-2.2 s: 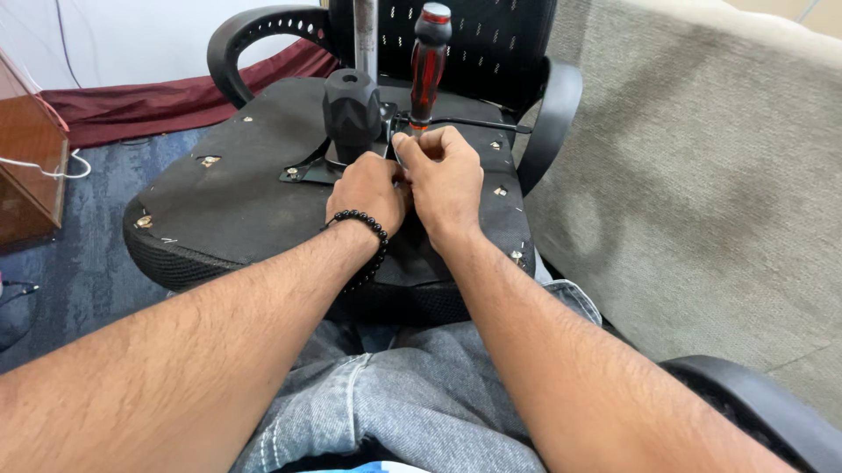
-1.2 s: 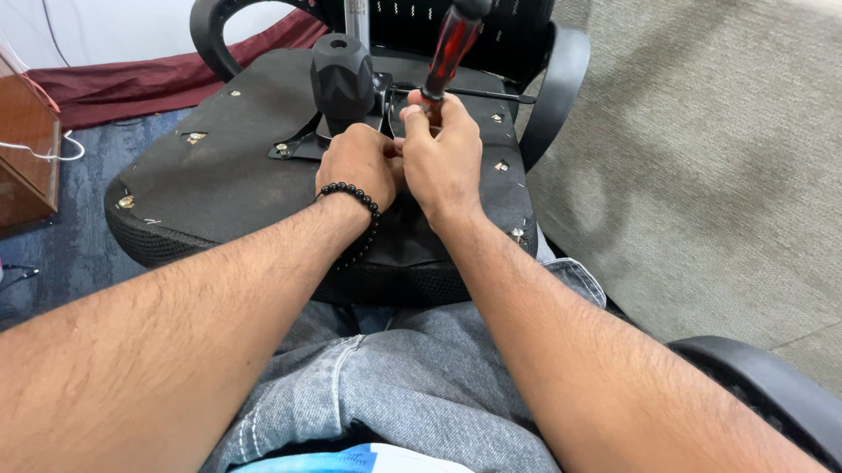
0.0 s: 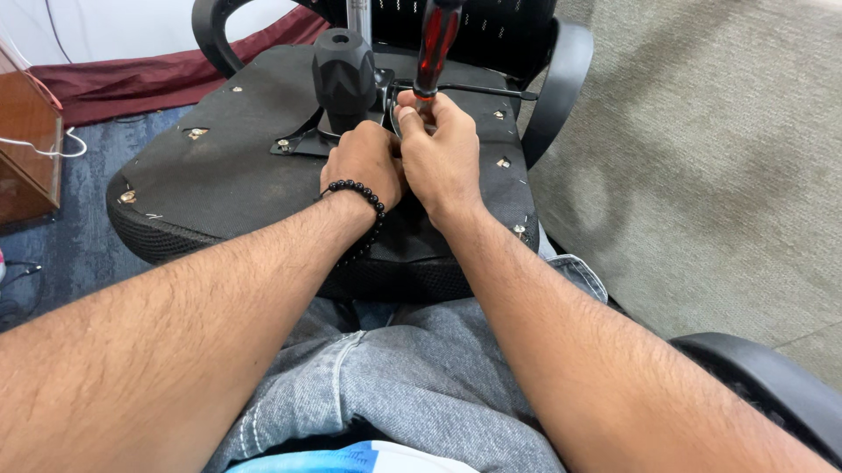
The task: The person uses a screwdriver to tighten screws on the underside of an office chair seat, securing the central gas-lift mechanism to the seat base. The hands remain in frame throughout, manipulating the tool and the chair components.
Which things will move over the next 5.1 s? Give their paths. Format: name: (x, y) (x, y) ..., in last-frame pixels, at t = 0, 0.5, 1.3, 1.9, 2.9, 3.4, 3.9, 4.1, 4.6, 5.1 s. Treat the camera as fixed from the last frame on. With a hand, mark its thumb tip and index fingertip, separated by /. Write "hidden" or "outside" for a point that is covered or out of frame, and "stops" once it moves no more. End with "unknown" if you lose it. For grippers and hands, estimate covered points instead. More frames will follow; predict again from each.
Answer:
red and black screwdriver: (432, 60) (397, 53) (431, 40) (434, 51) (424, 46) (421, 49) (402, 53) (407, 52) (426, 44) (411, 43)
right hand: (405, 109)/(400, 103) (394, 106)/(404, 106) (410, 108)/(422, 111) (412, 108)/(418, 111) (409, 99)/(401, 101) (401, 107)/(405, 111) (395, 118)/(401, 122) (395, 115)/(391, 112) (405, 114)/(412, 121) (406, 112)/(392, 112)

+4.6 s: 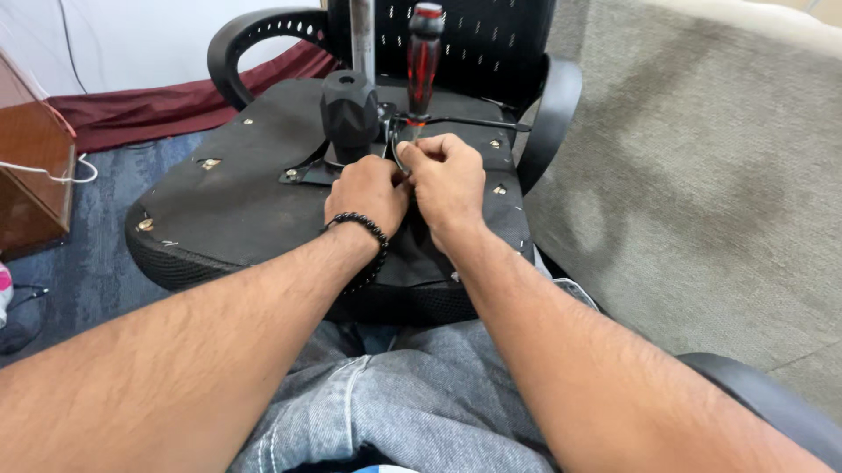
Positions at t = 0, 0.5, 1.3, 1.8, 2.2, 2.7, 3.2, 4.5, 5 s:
red and black screwdriver: (421, 83) (407, 82) (404, 82) (422, 84) (418, 79) (413, 85) (420, 78) (418, 86) (427, 90)
right hand: (402, 146)/(408, 152) (403, 144)/(390, 144) (403, 143)/(400, 145) (403, 143)/(405, 146) (409, 142)/(401, 141) (403, 141)/(406, 144) (405, 130)/(407, 138) (401, 140)/(401, 149) (399, 101)/(424, 100)

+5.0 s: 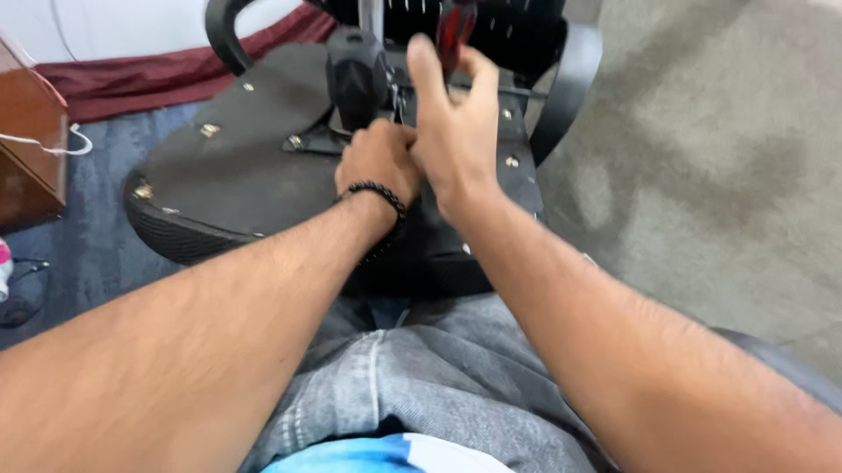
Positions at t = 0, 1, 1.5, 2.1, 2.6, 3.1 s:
red and black screwdriver: (451, 46) (395, 127) (405, 130) hidden hidden (419, 79)
left hand: (418, 149)/(422, 141) (408, 148)/(399, 156) (414, 149)/(403, 139) (412, 152)/(402, 145) stops
right hand: (421, 57)/(445, 58) (353, 80)/(394, 107) (392, 83)/(396, 106) (396, 70)/(395, 96) (394, 71)/(392, 104) (403, 102)/(430, 89)

